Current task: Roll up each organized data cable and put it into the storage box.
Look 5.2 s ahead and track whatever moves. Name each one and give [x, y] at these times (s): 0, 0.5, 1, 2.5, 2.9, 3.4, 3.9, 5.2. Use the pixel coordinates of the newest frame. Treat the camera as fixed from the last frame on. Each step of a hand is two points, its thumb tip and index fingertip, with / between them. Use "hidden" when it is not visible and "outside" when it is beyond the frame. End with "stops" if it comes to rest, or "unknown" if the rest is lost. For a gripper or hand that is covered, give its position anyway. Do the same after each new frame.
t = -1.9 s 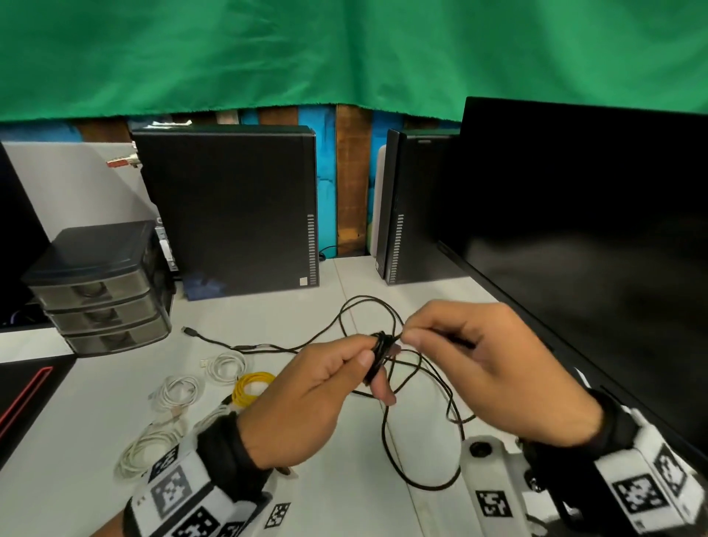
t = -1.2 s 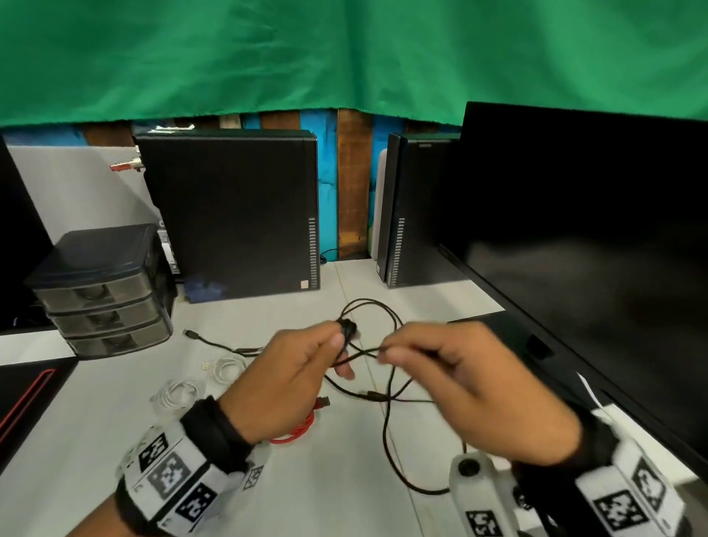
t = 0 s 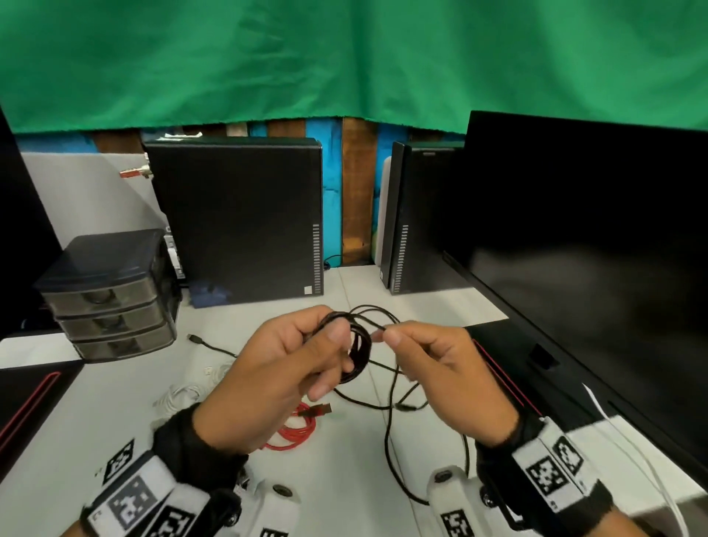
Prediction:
glossy black USB cable: [348, 348] [370, 384] [388, 393] [325, 338] [292, 314] [365, 384] [351, 366] [353, 380]
left hand: [348, 328]/[348, 356] [352, 317]/[394, 388] [370, 332]/[380, 406] [306, 305]/[328, 338] [283, 293]/[305, 313] [344, 329]/[373, 385] [347, 334]/[345, 371] [348, 349]/[333, 377]
right hand: [388, 334]/[371, 350] [393, 333]/[387, 378] [383, 324]/[371, 378] [392, 335]/[384, 343] [321, 437]/[310, 432] [388, 332]/[383, 362] [383, 340]/[374, 363] [367, 354]/[345, 367]

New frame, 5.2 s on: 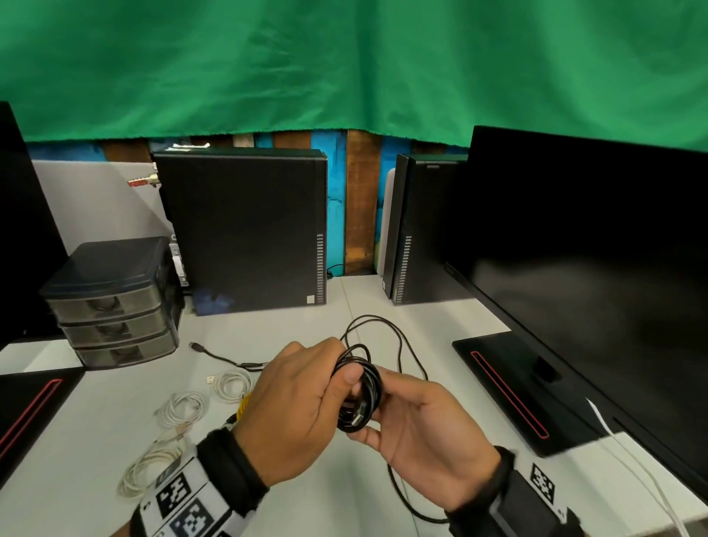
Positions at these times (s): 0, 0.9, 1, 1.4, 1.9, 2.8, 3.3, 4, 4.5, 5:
glossy black USB cable: [358, 393] [349, 385] [349, 385] [314, 349] [342, 365] [346, 391] [341, 376] [272, 493] stops
long black braided cable: [396, 345] [396, 345] [396, 345] [396, 345] [396, 345] [396, 345] [396, 345] [396, 345] [396, 345] [392, 394]
left hand: [354, 361]/[338, 389] [355, 359]/[348, 396] [356, 360]/[357, 402] [309, 321]/[306, 354] [337, 338]/[342, 370] [344, 366]/[358, 354] [336, 358]/[346, 347] [229, 303]/[243, 302] [343, 352]/[355, 351] [302, 357]/[300, 353]
right hand: [372, 367]/[350, 379] [358, 408]/[376, 408] [362, 401]/[380, 407] [383, 379]/[403, 388] [367, 388]/[357, 391] [371, 390]/[363, 394] [373, 378]/[367, 387] [293, 451]/[292, 447] [447, 345]/[444, 351] [402, 370]/[402, 377]

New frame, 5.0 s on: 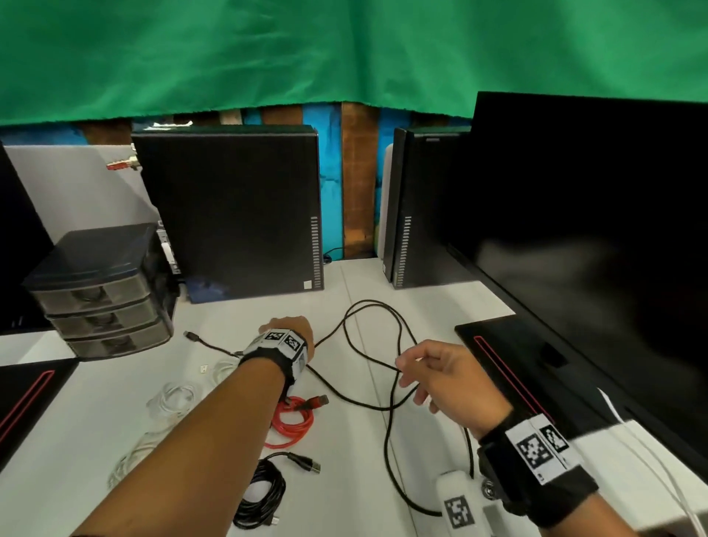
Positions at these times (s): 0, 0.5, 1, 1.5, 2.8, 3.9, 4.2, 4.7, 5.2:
long black braided cable: [391, 382] [402, 377] [401, 377] [352, 358] [338, 366] [383, 259] [477, 207] [457, 135] [446, 115]
left hand: [298, 344]/[297, 340] [411, 233]/[412, 235] [387, 273]/[386, 299] [286, 276]/[316, 302] [257, 237]/[294, 234] [177, 63]/[181, 67] [285, 41]/[294, 68] outside outside
right hand: [398, 359]/[398, 366] [399, 248]/[391, 233] [395, 289]/[387, 266] [333, 375]/[324, 383] [335, 383]/[319, 385] [496, 58]/[504, 66] outside outside [520, 52]/[518, 48]

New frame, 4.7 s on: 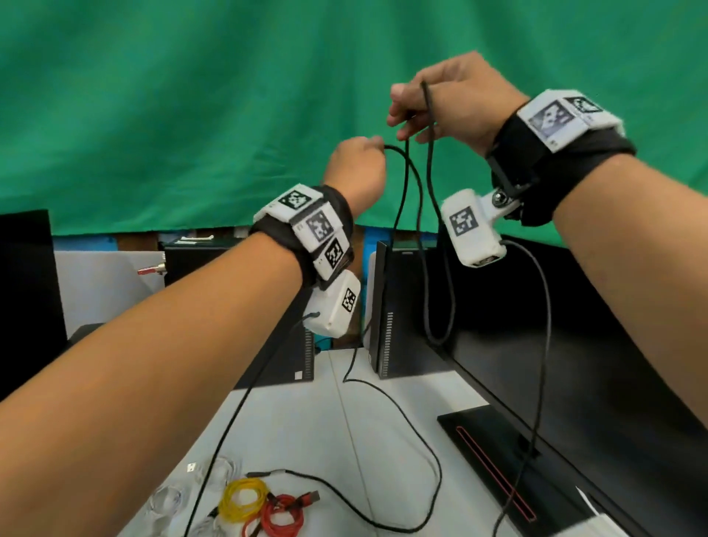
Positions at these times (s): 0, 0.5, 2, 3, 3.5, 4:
long black braided cable: [420, 266] [413, 248] hidden hidden hidden [365, 374]
left hand: [378, 155]/[380, 163] [368, 139]/[377, 141] unknown
right hand: [390, 91]/[397, 114] [458, 213]/[456, 212] unknown

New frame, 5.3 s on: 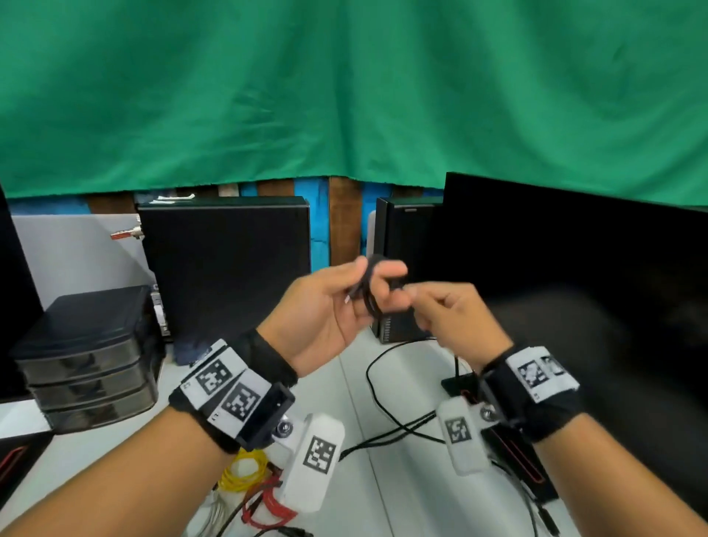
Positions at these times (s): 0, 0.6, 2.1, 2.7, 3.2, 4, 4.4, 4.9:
long black braided cable: [382, 354] [417, 422] [363, 343] [406, 390] [377, 409] [363, 345] [356, 350] [385, 355]
left hand: [367, 261]/[405, 269] [402, 330]/[409, 367] [327, 299]/[344, 307] [401, 342]/[401, 385] [401, 358]/[382, 412] [349, 312]/[380, 319] [373, 348]/[371, 368] [362, 317]/[401, 340]
right hand: [409, 292]/[400, 308] [426, 329]/[423, 332] [384, 379]/[372, 370] [427, 345]/[387, 378] [396, 367]/[386, 387] [363, 397]/[355, 411] [401, 403]/[397, 404] [412, 329]/[385, 350]

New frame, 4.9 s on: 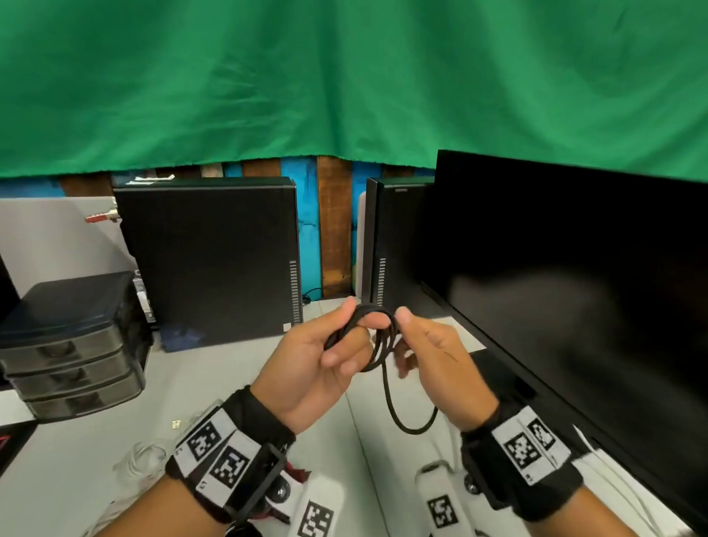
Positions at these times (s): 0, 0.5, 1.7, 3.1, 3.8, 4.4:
long black braided cable: [371, 338] [349, 322] [337, 274] [301, 461] [288, 460] [280, 423]
left hand: [347, 298]/[386, 322] [326, 287]/[340, 309] [327, 234]/[358, 233] [295, 405]/[333, 492] [294, 418]/[325, 464] [245, 384]/[318, 405]
right hand: [399, 311]/[372, 333] [354, 338]/[348, 311] [348, 394]/[330, 379] [347, 403]/[334, 435] [331, 453]/[311, 490] [318, 435]/[289, 406]

